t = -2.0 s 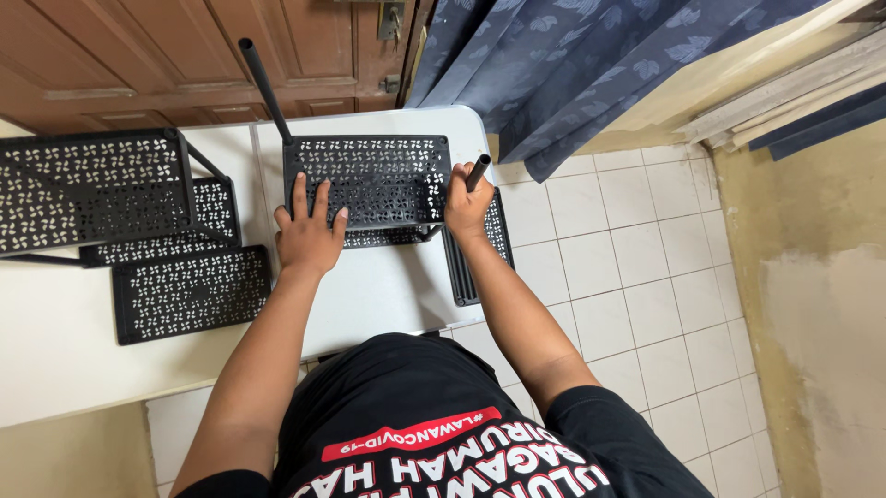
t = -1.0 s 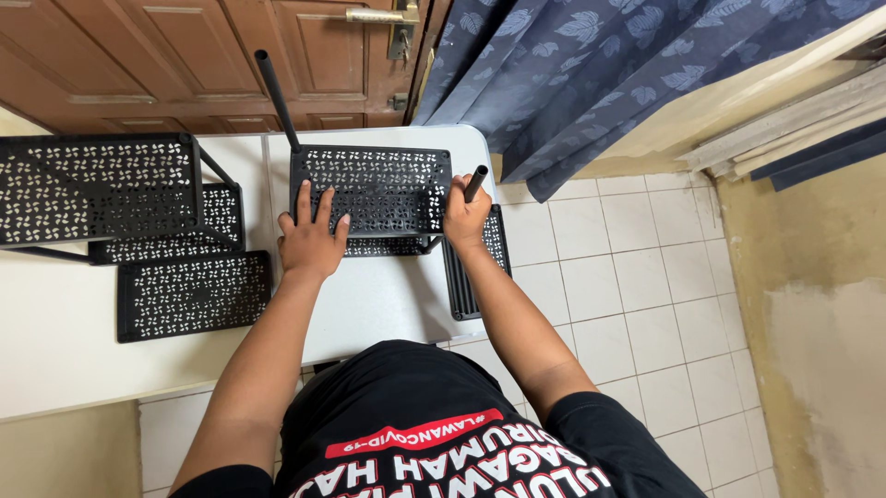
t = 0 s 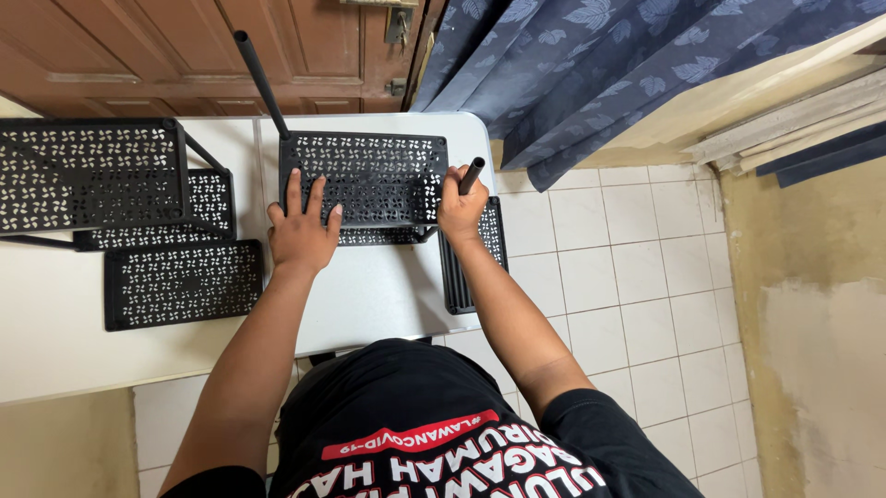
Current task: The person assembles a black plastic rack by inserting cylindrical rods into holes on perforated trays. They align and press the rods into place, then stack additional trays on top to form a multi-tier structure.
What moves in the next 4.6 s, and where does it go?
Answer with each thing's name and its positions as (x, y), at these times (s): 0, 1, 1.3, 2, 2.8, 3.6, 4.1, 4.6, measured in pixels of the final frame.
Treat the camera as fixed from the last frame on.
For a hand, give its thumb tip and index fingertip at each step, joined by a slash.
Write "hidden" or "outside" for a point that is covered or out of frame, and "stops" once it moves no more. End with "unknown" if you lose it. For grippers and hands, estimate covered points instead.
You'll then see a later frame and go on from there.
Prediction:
black perforated tray rack: (363, 180) (361, 179) (361, 178) (361, 170) stops
black cylindrical rod: (465, 184) (462, 179) (461, 180) (466, 171) (467, 175) (456, 178) (452, 177) (449, 174)
left hand: (337, 210)/(319, 179) (338, 211)/(319, 180) (337, 210)/(319, 179) (337, 203)/(319, 171) (333, 192)/(320, 158) (329, 195)/(315, 161) stops
right hand: (451, 171)/(452, 191) (446, 165)/(450, 187) (447, 166)/(448, 186) (453, 157)/(451, 178) (458, 158)/(452, 181) (443, 163)/(441, 182) (438, 164)/(439, 184) (435, 161)/(437, 181)

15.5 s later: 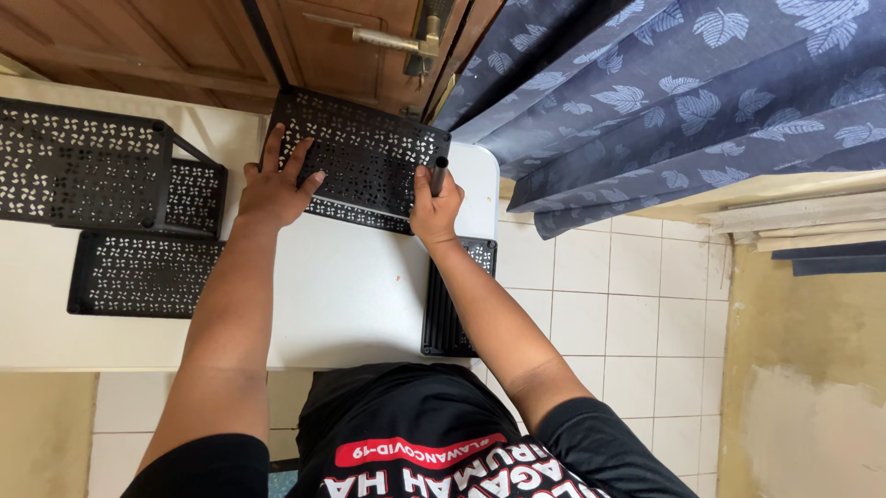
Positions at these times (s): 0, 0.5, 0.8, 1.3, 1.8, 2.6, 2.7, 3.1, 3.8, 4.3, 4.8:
black cylindrical rod: (438, 180) (434, 178) (433, 177) (432, 172) (430, 167) stops

